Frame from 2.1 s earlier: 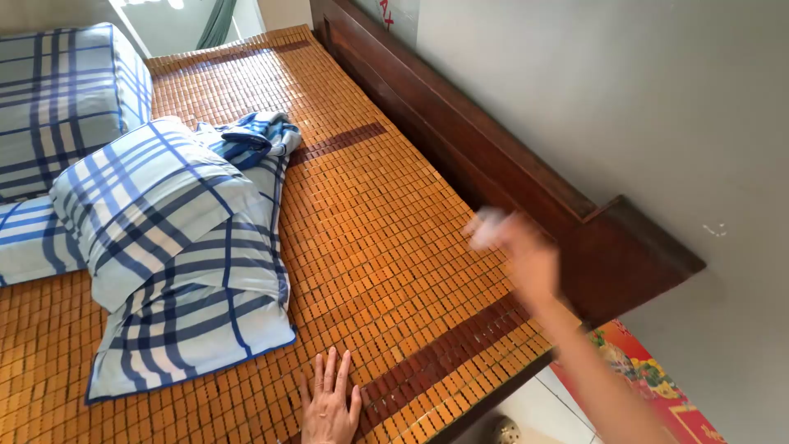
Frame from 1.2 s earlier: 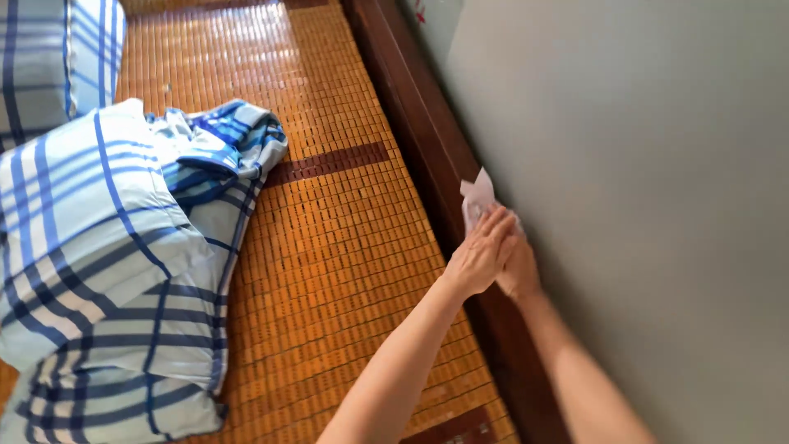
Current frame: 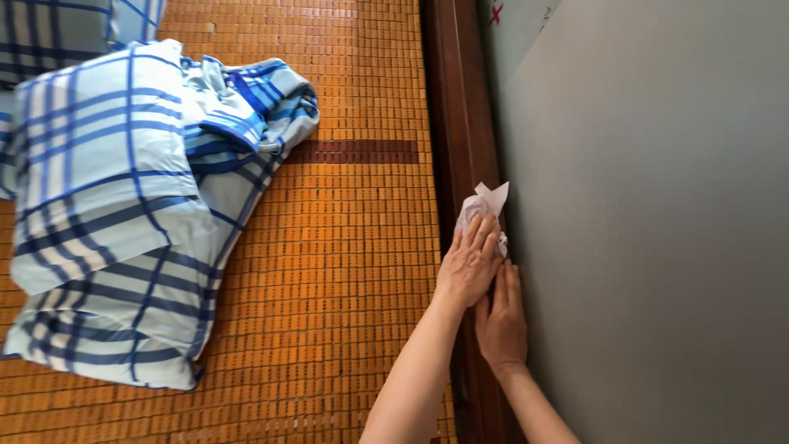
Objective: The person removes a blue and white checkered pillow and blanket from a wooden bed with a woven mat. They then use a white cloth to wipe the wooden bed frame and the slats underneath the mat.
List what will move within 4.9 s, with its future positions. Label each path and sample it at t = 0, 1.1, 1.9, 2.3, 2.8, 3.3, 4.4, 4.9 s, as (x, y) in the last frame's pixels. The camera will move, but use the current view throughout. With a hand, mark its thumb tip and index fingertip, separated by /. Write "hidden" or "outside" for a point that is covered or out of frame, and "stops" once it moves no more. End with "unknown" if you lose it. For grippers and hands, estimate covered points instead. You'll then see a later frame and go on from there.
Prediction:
white wiping cloth: (483, 212) (484, 174) (476, 111) (484, 199) (496, 341) (500, 286) (501, 292) (489, 179)
left hand: (501, 257)/(495, 224) (469, 195)/(493, 184) (468, 168)/(503, 141) (465, 251)/(509, 228) (449, 397)/(516, 385) (476, 351)/(525, 328) (459, 351)/(516, 333) (473, 226)/(516, 191)
right hand: (480, 291)/(504, 262) (475, 253)/(517, 246) (501, 253)/(506, 261) (491, 260)/(508, 263) outside outside outside (498, 416)/outside

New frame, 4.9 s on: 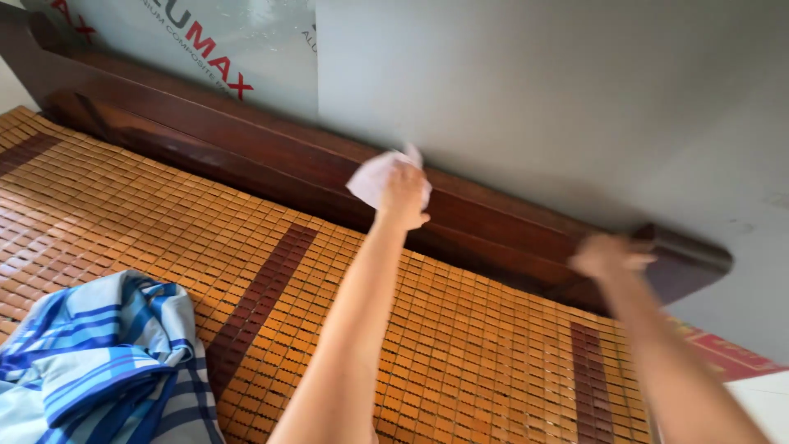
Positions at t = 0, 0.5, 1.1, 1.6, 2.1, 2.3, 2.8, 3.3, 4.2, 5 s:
white wiping cloth: (386, 179) (480, 180) (468, 150) (378, 121) (491, 109) (514, 159) (401, 144) (402, 165) (406, 177) (440, 189)
left hand: (423, 214)/(412, 162) (474, 155)/(475, 145) (467, 116)/(463, 97) (327, 84)/(330, 70) (348, 135)/(354, 127) (337, 171)/(342, 164) (348, 153)/(354, 120) (340, 171)/(347, 135) (356, 186)/(357, 151) (364, 189)/(374, 160)
right hand: (579, 261)/(611, 234) (484, 191)/(489, 170) (493, 145)/(512, 103) (426, 78)/(409, 66) (495, 91)/(501, 78) (524, 143)/(526, 134) (363, 170)/(363, 132) (396, 176)/(383, 141) (410, 197)/(385, 158) (418, 181)/(427, 173)

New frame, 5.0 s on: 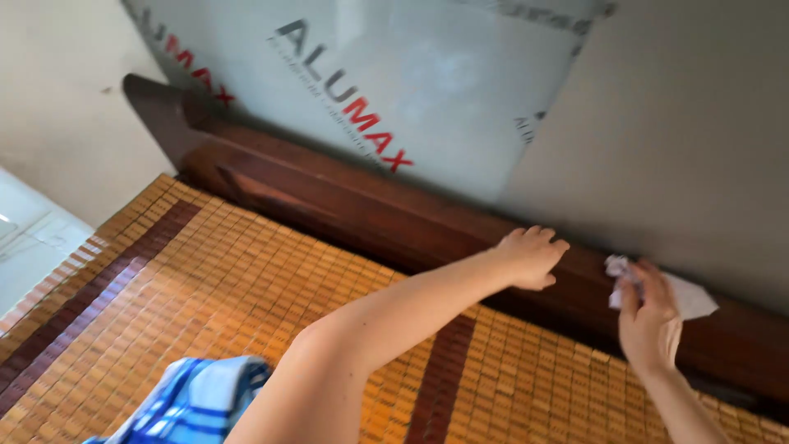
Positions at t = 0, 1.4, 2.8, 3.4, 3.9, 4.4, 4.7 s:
white wiping cloth: (660, 290) (516, 238) (287, 150) (240, 138) (264, 133) (245, 169) (266, 177)
left hand: (546, 280)/(552, 244) (504, 246)/(517, 231) (303, 174)/(298, 157) (258, 149)/(271, 128) (289, 151)/(288, 141) (236, 161)/(240, 155) (246, 187)/(269, 174)
right hand: (626, 278)/(631, 264) (618, 269)/(645, 290) (485, 253)/(491, 217) (403, 208)/(425, 194) (404, 209)/(428, 199) stops

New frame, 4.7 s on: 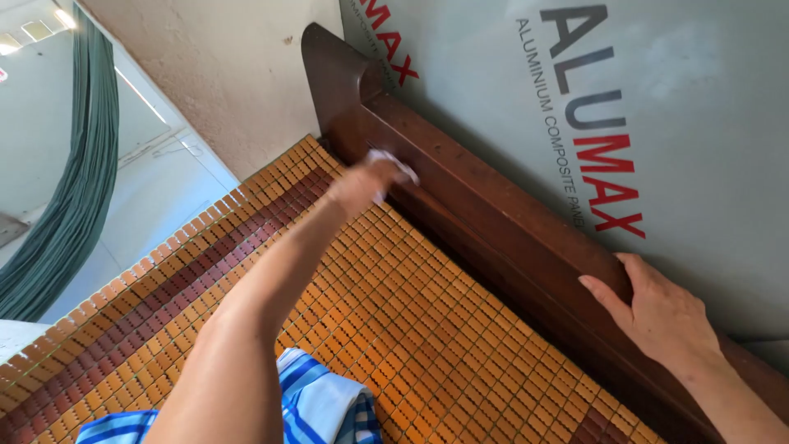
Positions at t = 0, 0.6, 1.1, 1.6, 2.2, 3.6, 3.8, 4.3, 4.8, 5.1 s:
white wiping cloth: (390, 170) (373, 174) (468, 218) (627, 355) (693, 392) (737, 423) (588, 321) (705, 406) outside (609, 341)
left hand: (366, 179)/(393, 166) (374, 197)/(403, 184) (458, 235)/(486, 225) (625, 354)/(645, 352) (692, 411)/(729, 407) outside (608, 357)/(643, 345) outside/(764, 433) outside (662, 382)/(673, 365)
right hand: (587, 284)/(619, 264) (572, 292)/(612, 270) (697, 334)/(704, 289) outside outside outside outside outside outside outside

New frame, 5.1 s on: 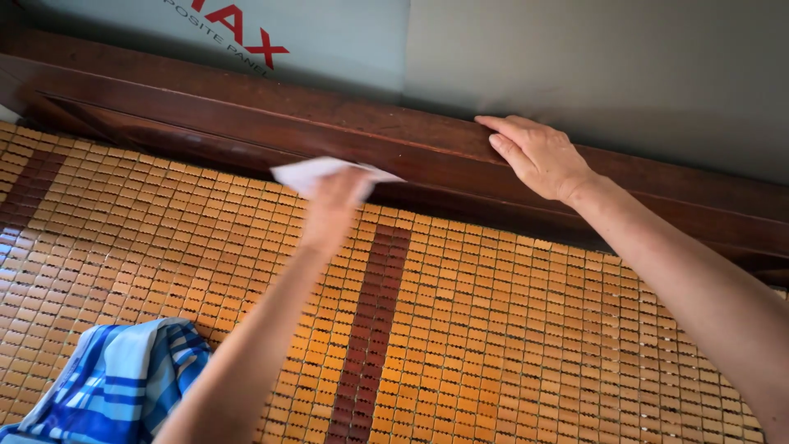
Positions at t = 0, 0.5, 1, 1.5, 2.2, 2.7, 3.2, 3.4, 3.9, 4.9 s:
white wiping cloth: (328, 176) (470, 219) (428, 207) (387, 179) (354, 152) (243, 104) (61, 68) outside outside outside
left hand: (373, 187)/(382, 172) (458, 204)/(474, 192) (403, 187)/(443, 175) (331, 167)/(366, 139) (327, 146)/(324, 130) (271, 151)/(275, 136) (86, 125)/(70, 74) outside outside (253, 15)/outside
right hand: (493, 135)/(481, 118) (495, 130)/(484, 113) (465, 175)/(450, 150) (436, 190)/(429, 184) (434, 141)/(405, 129) (393, 126)/(388, 118) (268, 114)/(289, 92) (298, 128)/(315, 107) (298, 137)/(309, 110) (267, 61)/(276, 56)

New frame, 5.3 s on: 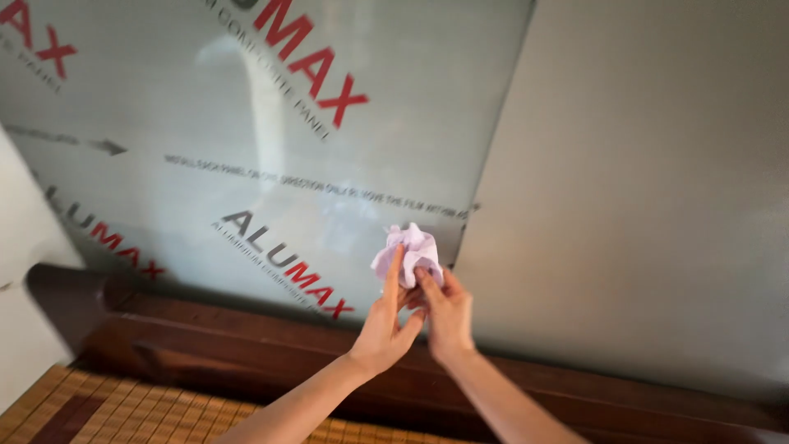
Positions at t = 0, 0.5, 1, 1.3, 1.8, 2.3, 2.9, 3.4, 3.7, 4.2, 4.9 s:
white wiping cloth: (409, 255) (530, 236) (614, 130) (550, 314) (505, 327) (495, 279) (575, 320) (556, 328) (591, 332) (597, 329) (635, 331)
left hand: (417, 316)/(396, 249) (414, 349)/(443, 314) (420, 370)/(439, 321) (411, 391)/(442, 327) (405, 369)/(452, 335) (415, 366)/(455, 334) (420, 364)/(456, 329) (425, 365)/(456, 324) stops
right hand: (428, 273)/(420, 268) (563, 230)/(539, 226) (647, 149)/(634, 142) (540, 314)/(544, 312) (506, 339)/(489, 324) (567, 251)/(529, 240) (580, 329)/(558, 314) (579, 335)/(540, 321) (607, 341)/(566, 323) (619, 337)/(570, 325) (638, 338)/(606, 326)

